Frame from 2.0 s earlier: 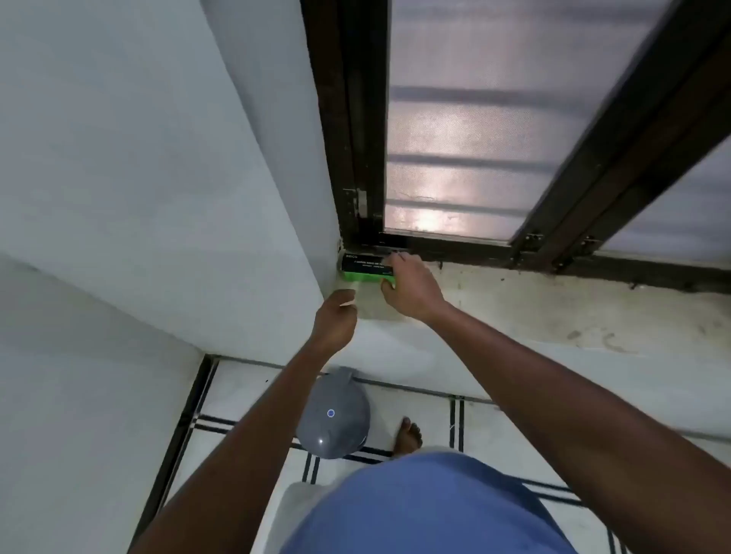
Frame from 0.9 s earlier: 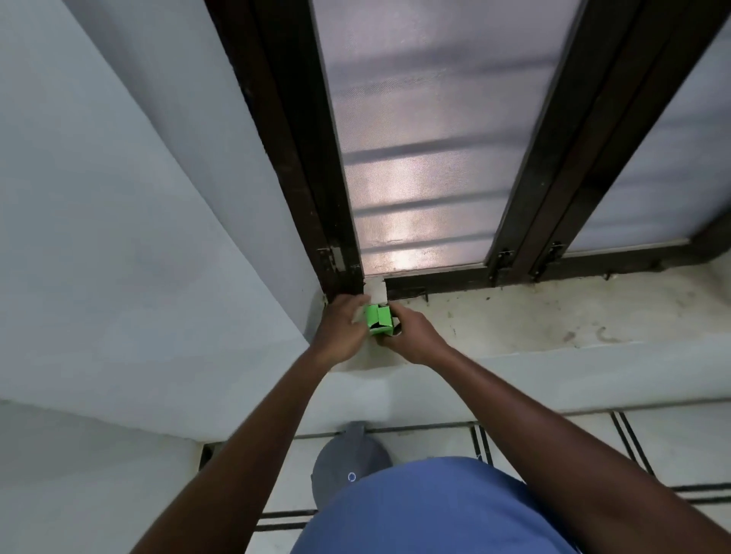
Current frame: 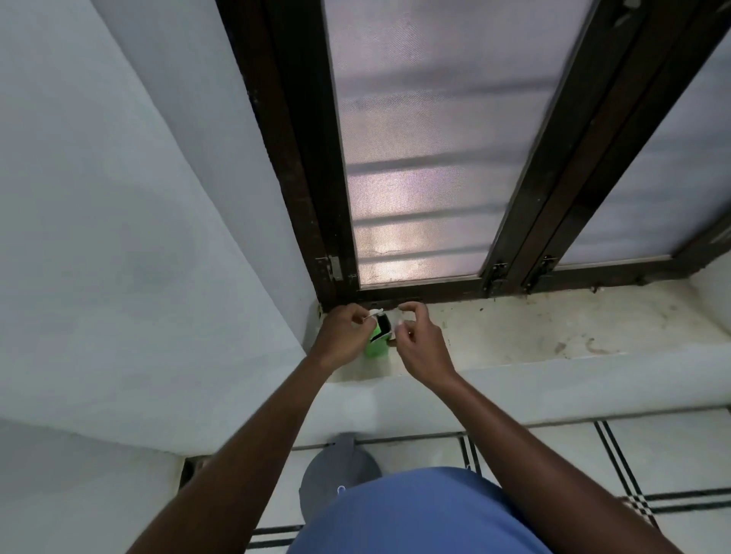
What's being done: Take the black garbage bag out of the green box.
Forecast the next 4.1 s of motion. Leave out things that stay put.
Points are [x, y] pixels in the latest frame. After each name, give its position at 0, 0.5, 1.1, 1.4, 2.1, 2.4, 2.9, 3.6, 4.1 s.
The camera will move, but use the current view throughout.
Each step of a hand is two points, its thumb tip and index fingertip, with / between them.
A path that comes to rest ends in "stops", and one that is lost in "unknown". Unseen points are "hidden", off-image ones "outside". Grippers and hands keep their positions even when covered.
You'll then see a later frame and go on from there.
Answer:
roll of black garbage bags: [383, 324] [377, 330] [378, 330] [377, 330] [356, 321] [386, 299] [369, 304] [344, 316] [348, 323]
single black garbage bag: hidden hidden hidden hidden hidden hidden [399, 289] [387, 320] [401, 337]
left hand: [373, 317]/[370, 315] [364, 343]/[367, 328] [379, 338]/[365, 332] [375, 338]/[368, 327] [372, 299]/[340, 296] [397, 268]/[371, 304] [378, 296]/[380, 297] [358, 309]/[363, 308] [363, 315]/[365, 306]
right hand: [400, 321]/[398, 310] [368, 343]/[380, 322] [371, 353]/[377, 324] [368, 357]/[375, 329] [350, 352]/[364, 296] [386, 306]/[377, 316] [396, 300]/[385, 308] [403, 322]/[447, 312] [374, 290]/[386, 306]

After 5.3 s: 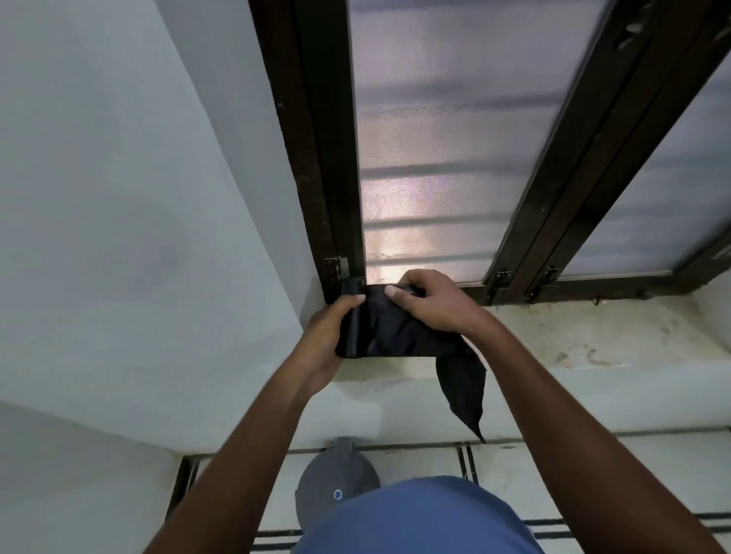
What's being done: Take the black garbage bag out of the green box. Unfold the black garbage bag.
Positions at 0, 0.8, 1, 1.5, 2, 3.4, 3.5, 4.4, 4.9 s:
roll of black garbage bags: [351, 318] [348, 321] [342, 322] [342, 330] [350, 324] [344, 331] [349, 334] [396, 335] [417, 333]
single black garbage bag: [440, 345] [415, 338] [421, 342] [432, 343] [431, 346] [448, 345] [450, 335] [466, 327] [469, 327]
left hand: [363, 295]/[374, 298] [362, 291]/[370, 293] [350, 292]/[368, 296] [348, 291]/[366, 298] [350, 285]/[373, 294] [365, 309]/[369, 306] [370, 315]/[373, 311] [416, 319]/[416, 321] [421, 315]/[421, 319]
right hand: [385, 290]/[404, 303] [370, 289]/[372, 292] [371, 293]/[389, 308] [396, 304]/[409, 301] [375, 300]/[396, 309] [408, 264]/[409, 271] [422, 249]/[422, 266] [448, 348]/[442, 317] [455, 327]/[440, 315]

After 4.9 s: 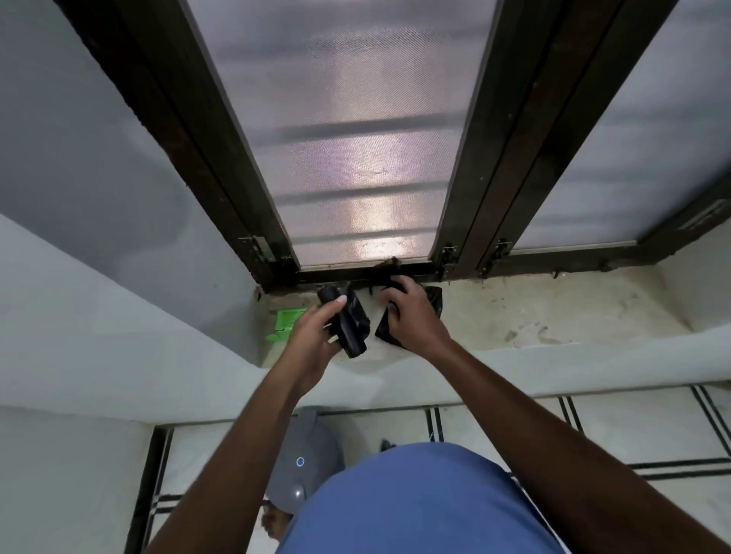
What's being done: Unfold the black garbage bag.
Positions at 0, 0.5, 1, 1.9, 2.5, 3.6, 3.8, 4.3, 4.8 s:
green and black cardboard box: [290, 321] [290, 321] [292, 321] [295, 322] [309, 316] [324, 310] [317, 318] stops
roll of black garbage bags: [343, 321] [338, 308] [318, 324] [281, 380] [265, 364] [325, 299] [313, 311] hidden hidden
left hand: [345, 302]/[350, 304] [336, 310]/[338, 301] [309, 329]/[297, 326] [285, 374]/[283, 377] [260, 361]/[268, 358] [307, 350]/[301, 334] [301, 328]/[306, 321] [306, 326]/[299, 310] [297, 322]/[306, 305]
right hand: [395, 309]/[379, 295] [354, 295]/[354, 302] [340, 300]/[339, 311] [300, 332]/[296, 297] [304, 329]/[298, 294] [310, 314]/[334, 289] [328, 283]/[320, 298] [321, 305]/[325, 304] [314, 315]/[316, 295]

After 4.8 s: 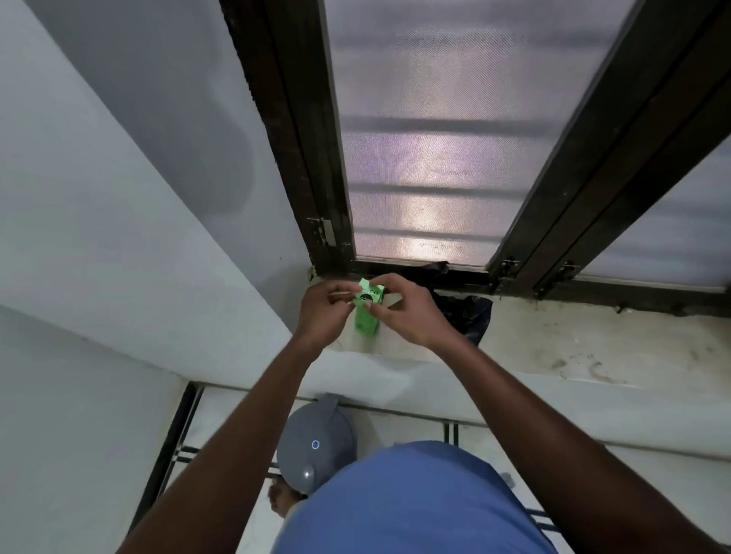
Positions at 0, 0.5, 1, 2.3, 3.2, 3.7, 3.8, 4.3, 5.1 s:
single black garbage bag: [461, 314] [461, 314] [461, 314] [461, 317] [322, 458] outside outside outside outside
left hand: [348, 308]/[360, 292] [379, 311]/[368, 301] [381, 320]/[359, 289] [379, 349]/[381, 350] [312, 409]/[322, 412] [157, 534]/[179, 551] [146, 553]/outside outside outside
right hand: [366, 304]/[370, 285] [370, 295]/[379, 287] [369, 311]/[379, 280] [449, 363]/[448, 336] [318, 399]/[333, 415] [263, 496]/[281, 502] [233, 527]/[263, 522] outside outside

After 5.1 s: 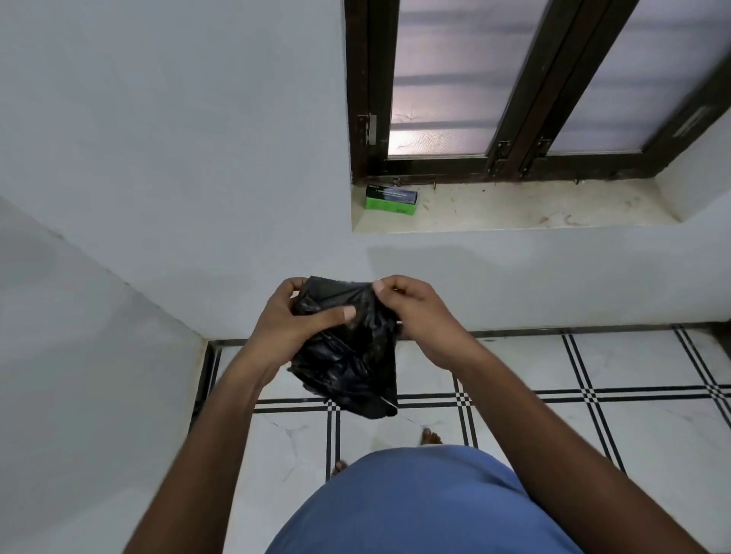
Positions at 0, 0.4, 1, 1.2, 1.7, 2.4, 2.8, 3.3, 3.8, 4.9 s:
single black garbage bag: [348, 345] [362, 325] [355, 326] [344, 330] [379, 336] [349, 242] [359, 385] [381, 321] [358, 214] [396, 302]
left hand: [350, 311]/[326, 293] [298, 308]/[305, 318] [308, 283]/[320, 299] [329, 283]/[343, 300] [293, 303]/[296, 313] [292, 217]/[287, 220] [302, 368]/[301, 380] [291, 352]/[287, 355] [278, 289]/[280, 265] [326, 299]/[333, 309]
right hand: [374, 285]/[369, 300] [385, 298]/[405, 308] [422, 290]/[437, 287] [369, 308]/[373, 275] [416, 292]/[417, 300] [431, 192]/[424, 189] [439, 359]/[444, 364] [447, 352]/[451, 350] [435, 268]/[430, 256] [449, 330]/[479, 282]

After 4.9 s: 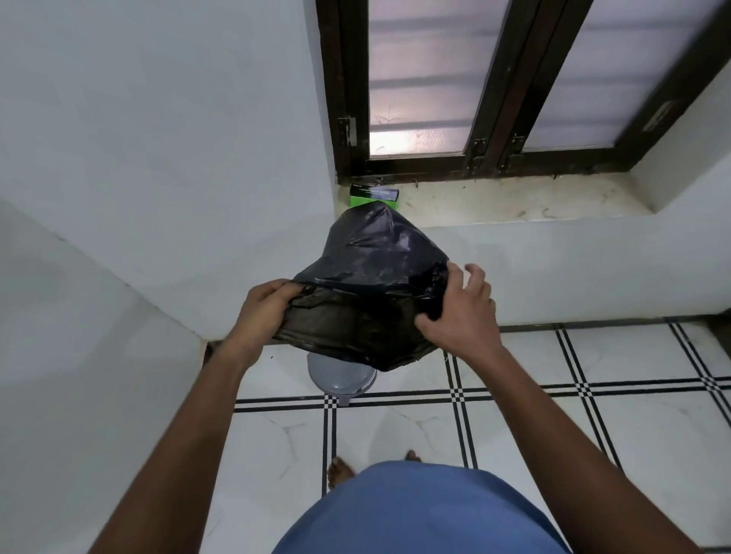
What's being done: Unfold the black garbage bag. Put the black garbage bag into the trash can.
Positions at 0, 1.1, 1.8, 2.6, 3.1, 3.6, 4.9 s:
single black garbage bag: [368, 288] [433, 371] [350, 381] [337, 381] [358, 395] [379, 392] [324, 370]
left hand: [301, 285]/[308, 295] [388, 380]/[399, 378] [310, 397]/[315, 398] [319, 407]/[322, 409] [332, 390]/[337, 390] [339, 394]/[346, 390] [290, 350]/[301, 349]
right hand: [418, 314]/[447, 269] [481, 332]/[475, 319] [371, 359]/[373, 356] [366, 379]/[367, 381] [377, 375]/[377, 374] [401, 339]/[396, 350] [349, 340]/[342, 347]

